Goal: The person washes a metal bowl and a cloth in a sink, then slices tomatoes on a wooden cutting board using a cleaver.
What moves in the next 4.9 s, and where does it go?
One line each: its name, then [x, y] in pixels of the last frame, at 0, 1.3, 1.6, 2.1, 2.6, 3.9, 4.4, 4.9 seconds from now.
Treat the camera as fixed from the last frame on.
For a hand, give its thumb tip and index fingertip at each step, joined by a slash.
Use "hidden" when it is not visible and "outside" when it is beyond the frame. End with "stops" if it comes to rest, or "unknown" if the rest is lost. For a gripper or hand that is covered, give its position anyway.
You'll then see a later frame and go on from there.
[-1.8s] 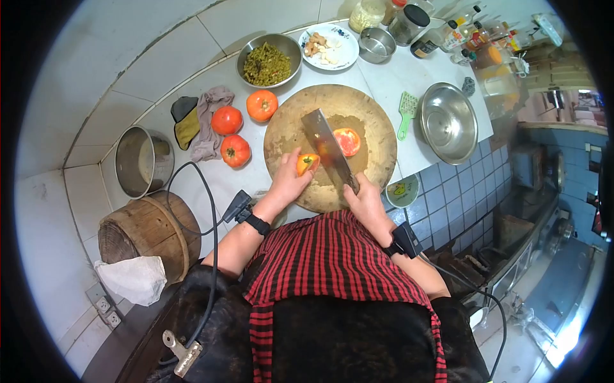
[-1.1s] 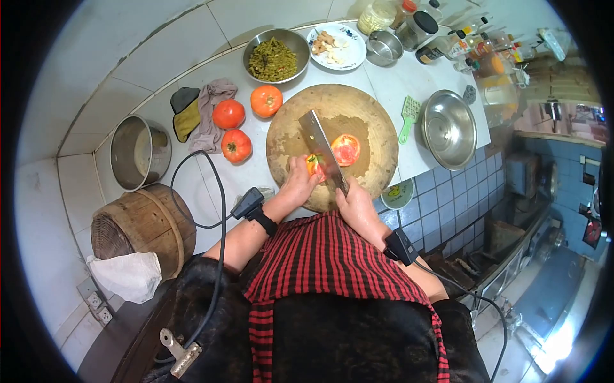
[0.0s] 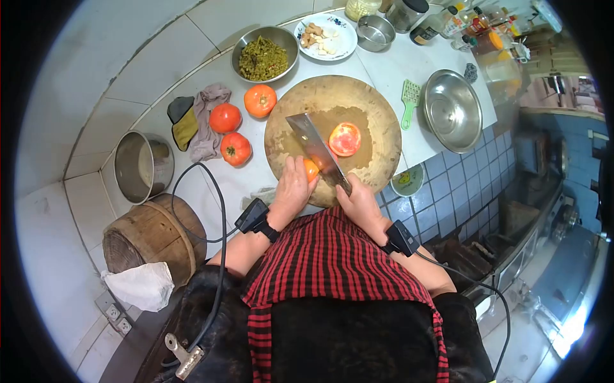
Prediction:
steel cleaver: [317, 148] [406, 140] [451, 178] [480, 197] [367, 143] [348, 126] [355, 133] [345, 123]
orange-skinned tomato piece: [311, 169] hidden [294, 163] stops
left hand: [315, 178]/[302, 158] [321, 175]/[322, 168] [366, 194]/[369, 184] [439, 192]/[438, 175] [348, 160]/[353, 145] [346, 147]/[347, 137] [343, 147]/[341, 135] [338, 152]/[336, 144]
right hand: [339, 187]/[347, 184] [404, 187]/[403, 180] [444, 215]/[444, 213] [468, 226]/[468, 226] [395, 177]/[400, 171] [378, 155]/[384, 152] [384, 162]/[392, 160] [375, 155]/[381, 152]

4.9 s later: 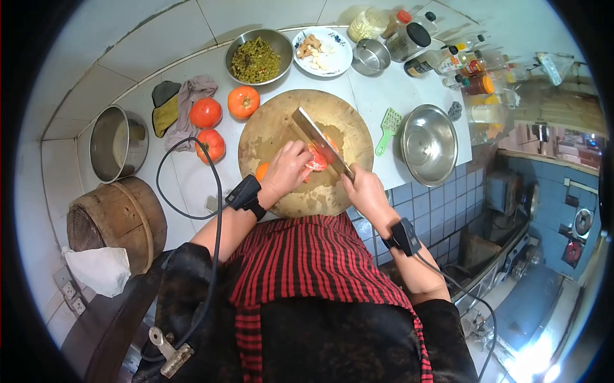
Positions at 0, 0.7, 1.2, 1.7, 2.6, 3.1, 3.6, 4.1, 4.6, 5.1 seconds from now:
steel cleaver: [321, 142] [314, 144] [305, 148] [312, 155] [362, 135] [338, 139] [342, 144] [339, 131] [330, 132] [327, 136]
left hand: [309, 168]/[309, 160] [307, 166]/[304, 162] [306, 167]/[304, 163] [302, 168]/[302, 164] [313, 172]/[344, 143] [311, 171]/[322, 136] [323, 156]/[324, 136] [323, 159]/[324, 138] [320, 159]/[321, 139] [315, 157]/[318, 145]
right hand: [345, 177]/[352, 175] [335, 177]/[341, 174] [326, 180]/[335, 178] [336, 189]/[343, 186] [369, 176]/[374, 179] [344, 178]/[352, 179] [344, 188]/[352, 190] [341, 171]/[348, 172] [332, 171]/[339, 172] [328, 176]/[335, 175]

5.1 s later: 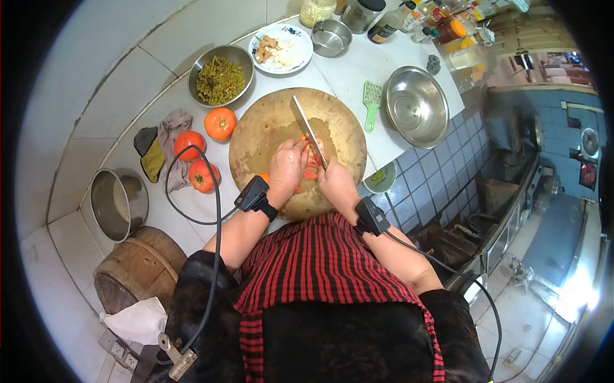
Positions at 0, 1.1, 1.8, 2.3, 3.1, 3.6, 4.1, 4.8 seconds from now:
steel cleaver: [310, 131] [305, 135] [294, 149] [305, 143] [299, 166] [293, 174] stops
red tomato wedge: [296, 189] [296, 189] [296, 189] [298, 187] [300, 184] [296, 189] [288, 197] [288, 181]
left hand: [305, 155]/[304, 142] [297, 161]/[294, 160] [294, 161]/[291, 160] [299, 180]/[294, 172] [300, 186]/[295, 183] [297, 186]/[292, 185] [288, 204]/[288, 184] [281, 182]/[276, 173]
right hand: [323, 170]/[330, 167] [325, 172]/[332, 167] [317, 181]/[324, 176] [332, 181]/[338, 176] [325, 199]/[331, 196] [322, 204]/[327, 201] [322, 207]/[330, 204] [326, 204]/[333, 199]

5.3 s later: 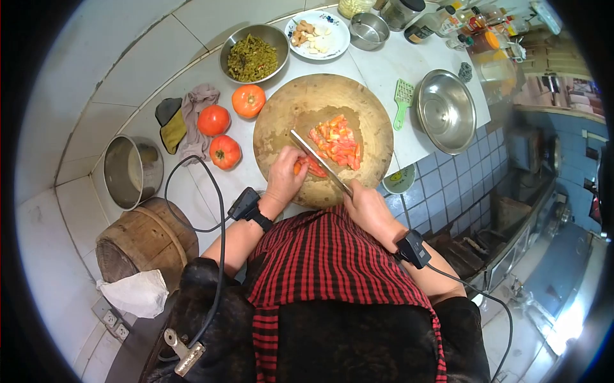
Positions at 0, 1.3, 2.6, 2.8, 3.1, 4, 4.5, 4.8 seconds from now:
steel cleaver: [319, 160] [317, 145] [309, 160] [304, 142] [305, 155] [317, 146] [365, 150] [393, 134]
red tomato wedge: [310, 167] [310, 165] [301, 175] [300, 174] [298, 172] [313, 160] hidden hidden
left hand: [305, 164]/[302, 157] [309, 170]/[303, 163] [301, 176]/[299, 169] [301, 172]/[296, 168] [301, 172]/[295, 170] [309, 162]/[307, 159] [314, 137]/[342, 133] [325, 147]/[343, 144]
right hand: [346, 195]/[354, 192] [338, 179]/[345, 175] [332, 192]/[339, 189] [327, 177]/[333, 172] [329, 190]/[336, 185] [341, 184]/[349, 179] [391, 192]/[392, 188] [405, 164]/[404, 168]

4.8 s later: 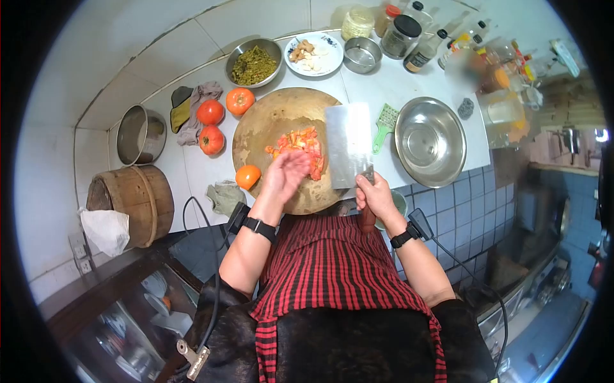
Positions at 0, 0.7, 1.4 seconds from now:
steel cleaver: [349, 146] [309, 164] [441, 160]
red-fleshed tomato half: [298, 149] [293, 149] [437, 134]
left hand: [282, 149]/[302, 150] [313, 165]/[287, 136] [443, 144]/[435, 122]
right hand: [357, 179]/[357, 183] [315, 192]/[319, 195] [433, 185]/[433, 185]

